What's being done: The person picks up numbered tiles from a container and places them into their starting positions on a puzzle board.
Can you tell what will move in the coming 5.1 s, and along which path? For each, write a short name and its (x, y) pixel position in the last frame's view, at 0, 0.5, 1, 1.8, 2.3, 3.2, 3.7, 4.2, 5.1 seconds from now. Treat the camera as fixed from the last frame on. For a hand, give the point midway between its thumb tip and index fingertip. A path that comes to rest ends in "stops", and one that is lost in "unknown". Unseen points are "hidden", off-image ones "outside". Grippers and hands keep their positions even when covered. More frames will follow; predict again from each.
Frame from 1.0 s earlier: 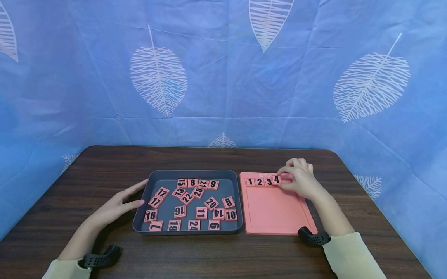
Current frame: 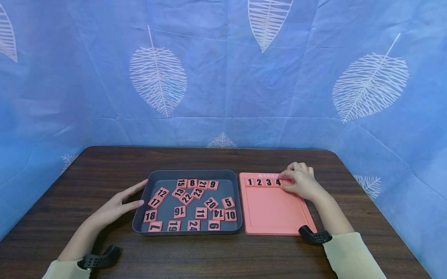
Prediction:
pink number 5 tile: (228, 202) (228, 202) (228, 202) (228, 202) (228, 203) (226, 199) (240, 187) (268, 184) (290, 182)
right hand: (285, 183) (278, 179) (258, 182) (233, 197) (233, 202) (233, 201) (248, 190) (275, 186) (296, 183)

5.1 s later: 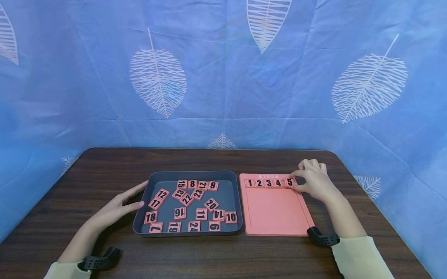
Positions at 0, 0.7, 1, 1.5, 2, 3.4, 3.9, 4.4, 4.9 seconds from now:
right hand: (296, 184) (294, 185) (293, 183) (277, 180) (251, 185) (220, 185) (218, 186) (219, 190) (217, 191)

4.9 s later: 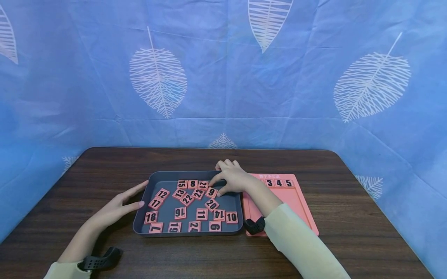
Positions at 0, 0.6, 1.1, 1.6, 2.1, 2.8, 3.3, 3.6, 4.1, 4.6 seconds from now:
pink number 6 tile: (212, 192) (212, 193) (215, 190) (232, 183) (252, 186) (254, 193) (252, 190) stops
right hand: (217, 191) (216, 191) (222, 190) (240, 188) (259, 193) (261, 201) (261, 199) (261, 196) (244, 187) (210, 197)

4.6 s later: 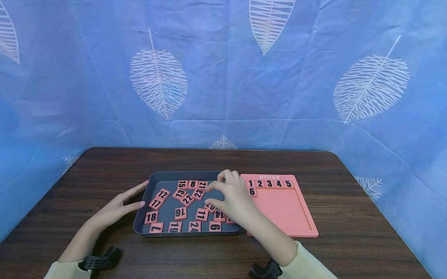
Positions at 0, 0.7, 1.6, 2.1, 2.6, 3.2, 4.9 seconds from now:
pink number 7 tile: (156, 228) (156, 228) (156, 227) (159, 225) (171, 213) (209, 204) (262, 192)
right hand: (211, 198) (170, 223) (159, 229) (165, 226) (177, 214) (215, 206) (267, 191)

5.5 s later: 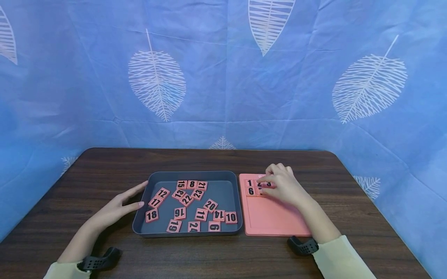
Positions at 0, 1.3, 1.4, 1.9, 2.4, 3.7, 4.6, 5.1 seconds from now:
pink number 8 tile: (192, 184) (192, 184) (192, 184) (191, 184) (191, 185) (228, 186) (270, 189) (270, 191)
right hand: (263, 188) (195, 184) (194, 184) (195, 185) (198, 187) (235, 188) (276, 190) (277, 192)

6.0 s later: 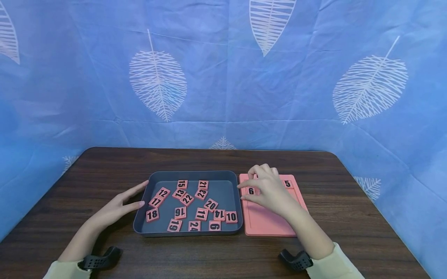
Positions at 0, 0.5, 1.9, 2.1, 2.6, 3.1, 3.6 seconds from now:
pink number 9 tile: (214, 226) (214, 226) (232, 205) (248, 199) (276, 191) (282, 191) (281, 192)
right hand: (245, 194) (224, 219) (237, 209) (253, 202) (280, 193) (287, 193) (284, 193)

